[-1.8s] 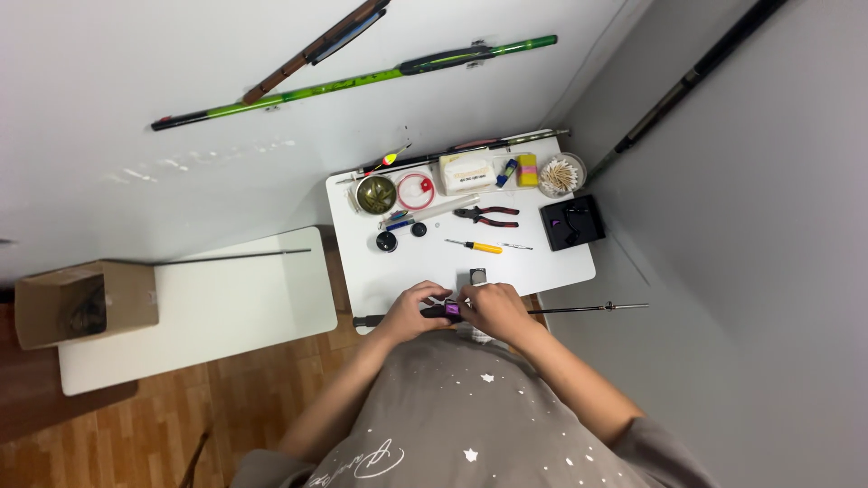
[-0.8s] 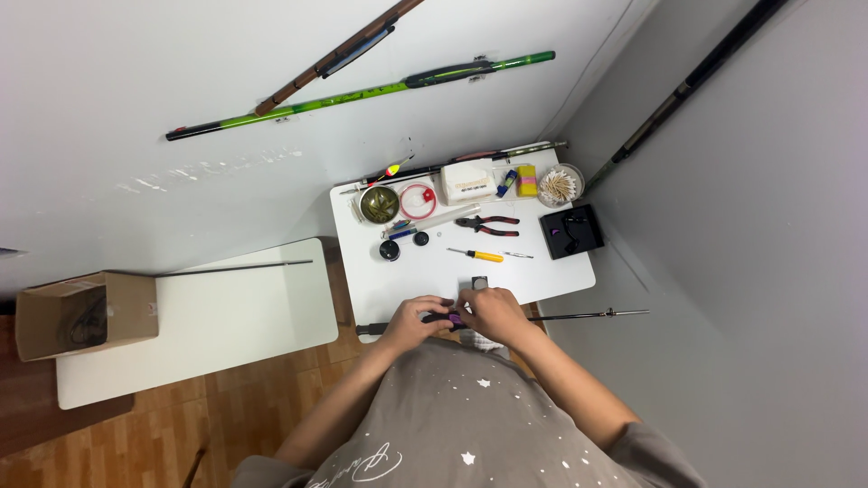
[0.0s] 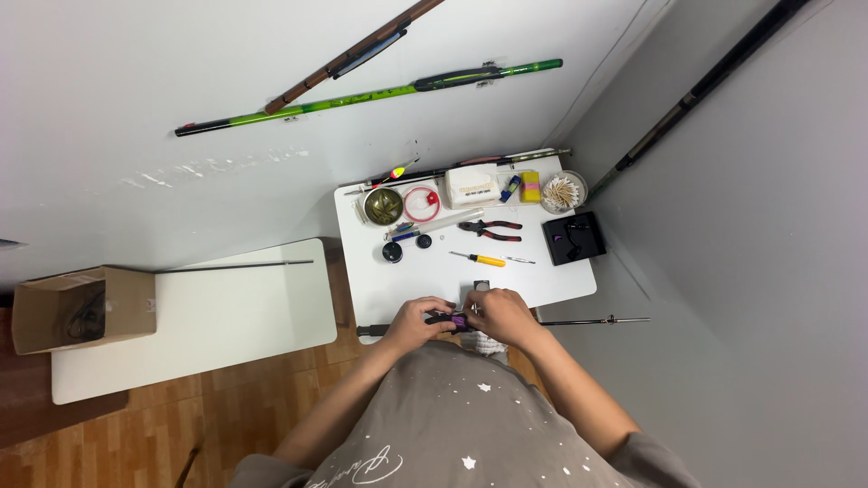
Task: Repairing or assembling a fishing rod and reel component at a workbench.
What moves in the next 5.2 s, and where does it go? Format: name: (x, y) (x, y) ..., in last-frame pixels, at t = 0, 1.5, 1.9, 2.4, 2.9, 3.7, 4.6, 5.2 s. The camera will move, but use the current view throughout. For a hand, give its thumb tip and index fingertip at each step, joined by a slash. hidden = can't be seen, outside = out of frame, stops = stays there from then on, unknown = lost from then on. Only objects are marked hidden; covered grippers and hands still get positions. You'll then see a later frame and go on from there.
cotton swab: (473, 310) (479, 308) (483, 305) (490, 303) (482, 307) (481, 304) (479, 307) (478, 313)
left hand: (454, 328)/(451, 313) (463, 309)/(464, 299) (469, 311)/(470, 301) (471, 305)/(473, 294) stops
right hand: (468, 317)/(470, 309) (483, 317)/(486, 310) (489, 312)/(493, 307) (491, 311)/(494, 306) (483, 310)/(486, 306) (485, 307)/(485, 304) (485, 310)/(484, 309) (480, 316)/(482, 318)

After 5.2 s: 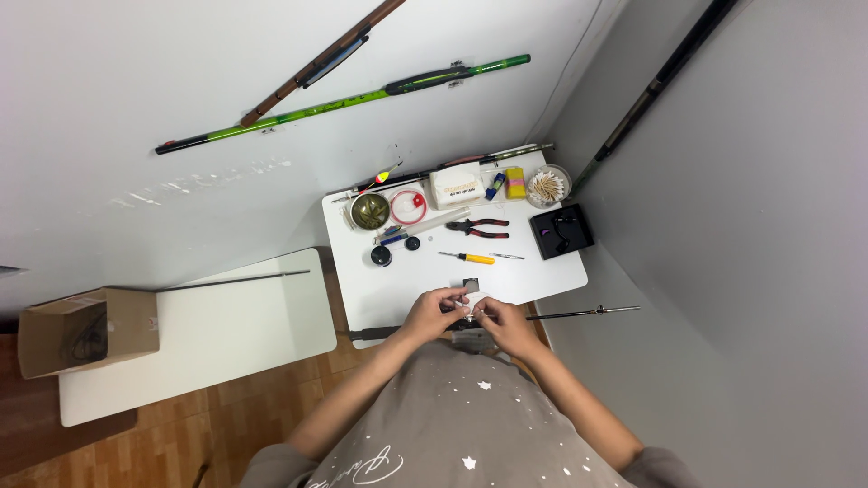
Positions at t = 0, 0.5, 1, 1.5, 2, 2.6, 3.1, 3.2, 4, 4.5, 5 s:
cotton swab: (473, 312) (475, 306) (473, 299) (472, 289) (476, 303) (474, 318) (470, 318) (470, 319) (473, 303) (475, 300) (472, 320)
left hand: (467, 310)/(466, 290) (470, 314)/(468, 296) (470, 316)/(466, 293) (470, 316)/(466, 293) (471, 312)/(466, 293) (465, 333)/(468, 289) stops
right hand: (476, 314)/(478, 316) (479, 306)/(480, 307) (476, 303)/(478, 304) (476, 293)/(480, 291) (479, 308)/(482, 305) (481, 318)/(483, 316) (476, 323)/(478, 319) (477, 321)/(478, 318) (477, 308)/(477, 305) (478, 308)/(475, 301) (482, 328)/(477, 324)

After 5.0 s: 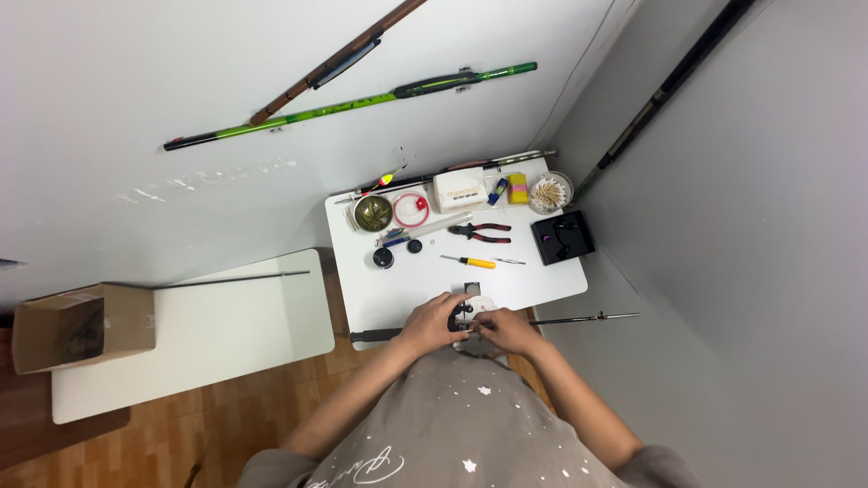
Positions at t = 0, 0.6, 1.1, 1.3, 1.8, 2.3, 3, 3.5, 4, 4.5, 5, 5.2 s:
left hand: (467, 337)/(470, 295) (464, 335)/(468, 293) (464, 336)/(467, 294) (463, 336)/(467, 294) (464, 336)/(468, 294) (465, 335)/(467, 294) (463, 334)/(466, 292) (464, 330)/(467, 288) (462, 310)/(451, 287) (455, 297)/(450, 292) (461, 318)/(455, 293) (460, 300)/(457, 287)

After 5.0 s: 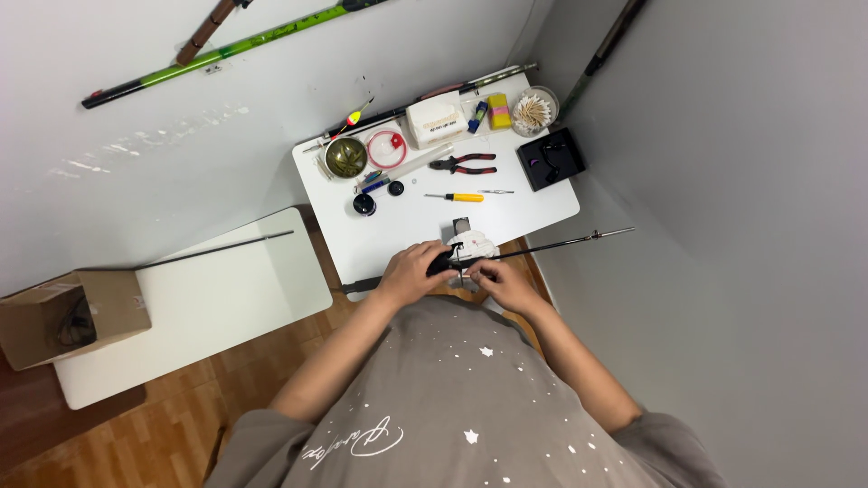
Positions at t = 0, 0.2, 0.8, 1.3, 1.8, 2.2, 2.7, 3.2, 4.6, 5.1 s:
cotton swab: (467, 274) (466, 262) (460, 246) (460, 243) (460, 248) (460, 250) (457, 249) (458, 249) (456, 271) (467, 284)
left hand: (454, 273)/(446, 248) (451, 254)/(447, 241) (449, 248)/(449, 239) (444, 252)/(448, 237) stops
right hand: (475, 276)/(471, 277) (472, 269)/(467, 268) (467, 252)/(463, 247) (469, 249)/(464, 246) (463, 255)/(462, 247) (463, 254)/(464, 248) (462, 256)/(462, 249) (463, 252)/(462, 246) (461, 273)/(458, 274) (473, 286)/(469, 283)

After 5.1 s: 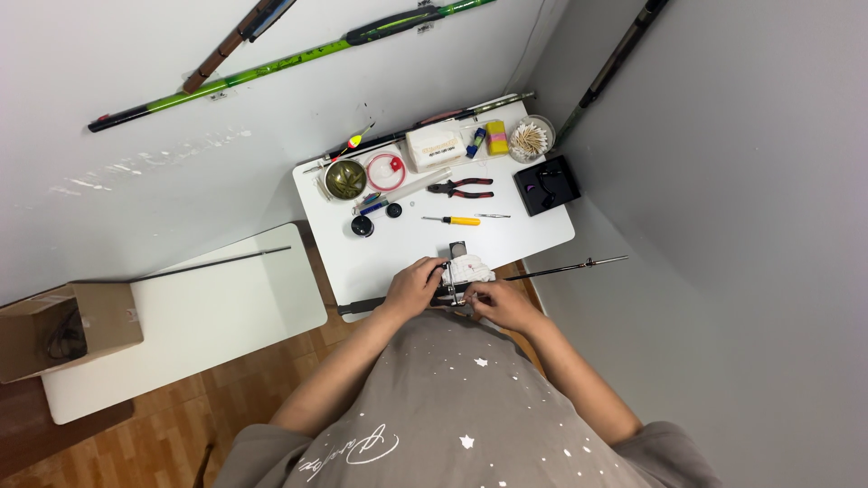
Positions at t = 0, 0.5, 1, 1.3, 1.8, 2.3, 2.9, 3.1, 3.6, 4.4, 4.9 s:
cotton swab: (467, 301) (467, 299) (469, 302) (468, 300) (470, 294) (472, 285) (467, 274) (466, 273) (460, 288) (473, 281) (472, 280)
left hand: (440, 271)/(445, 262) (439, 270)/(444, 261) (438, 270)/(443, 260) (438, 269)/(443, 259) (454, 295)/(445, 262) (453, 287)/(442, 256) (454, 285)/(446, 270) (454, 286)/(446, 270) (452, 291)/(448, 274) stops
right hand: (473, 303)/(469, 300) (476, 303)/(472, 299) (479, 306)/(475, 301) (476, 301)/(473, 299) (475, 294)/(473, 291) (475, 288)/(473, 285) (473, 278)/(471, 274) (471, 278)/(470, 274) (464, 287)/(473, 282) (481, 284)/(480, 278) (478, 282)/(479, 278)

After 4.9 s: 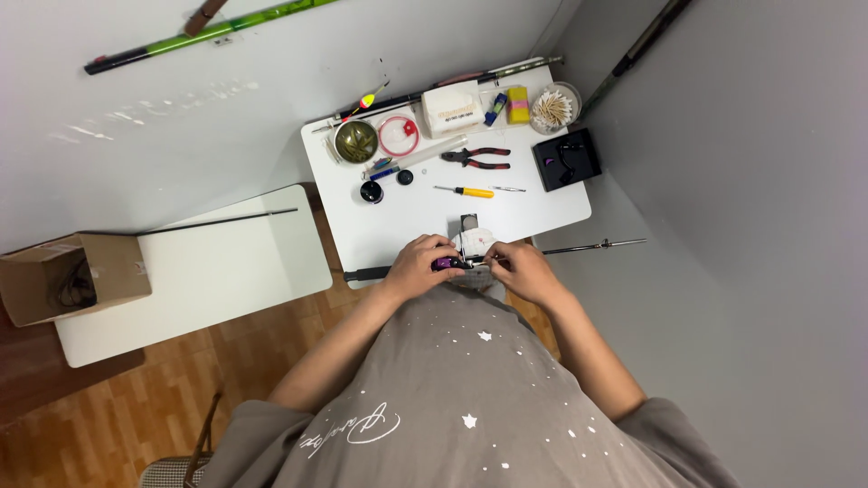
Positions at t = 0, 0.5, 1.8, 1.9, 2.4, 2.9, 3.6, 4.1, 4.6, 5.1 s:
cotton swab: (483, 262) (476, 267) (474, 264) (474, 265) (469, 255) (471, 257) (468, 246) (467, 237) (470, 240) (463, 241)
left hand: (461, 275)/(457, 258) (463, 270)/(457, 261) (462, 273)/(458, 265) (462, 275)/(459, 265) (462, 274)/(458, 256) (462, 275)/(460, 243) (464, 275)/(458, 243) (462, 282)/(454, 245) (462, 287)/(453, 239) (463, 285)/(452, 235)
right hand: (489, 264)/(490, 259) (484, 269)/(483, 265) (476, 267)/(474, 262) (476, 268)/(475, 264) (475, 259)/(475, 256) (477, 258)/(473, 254) (475, 250)/(472, 245) stops

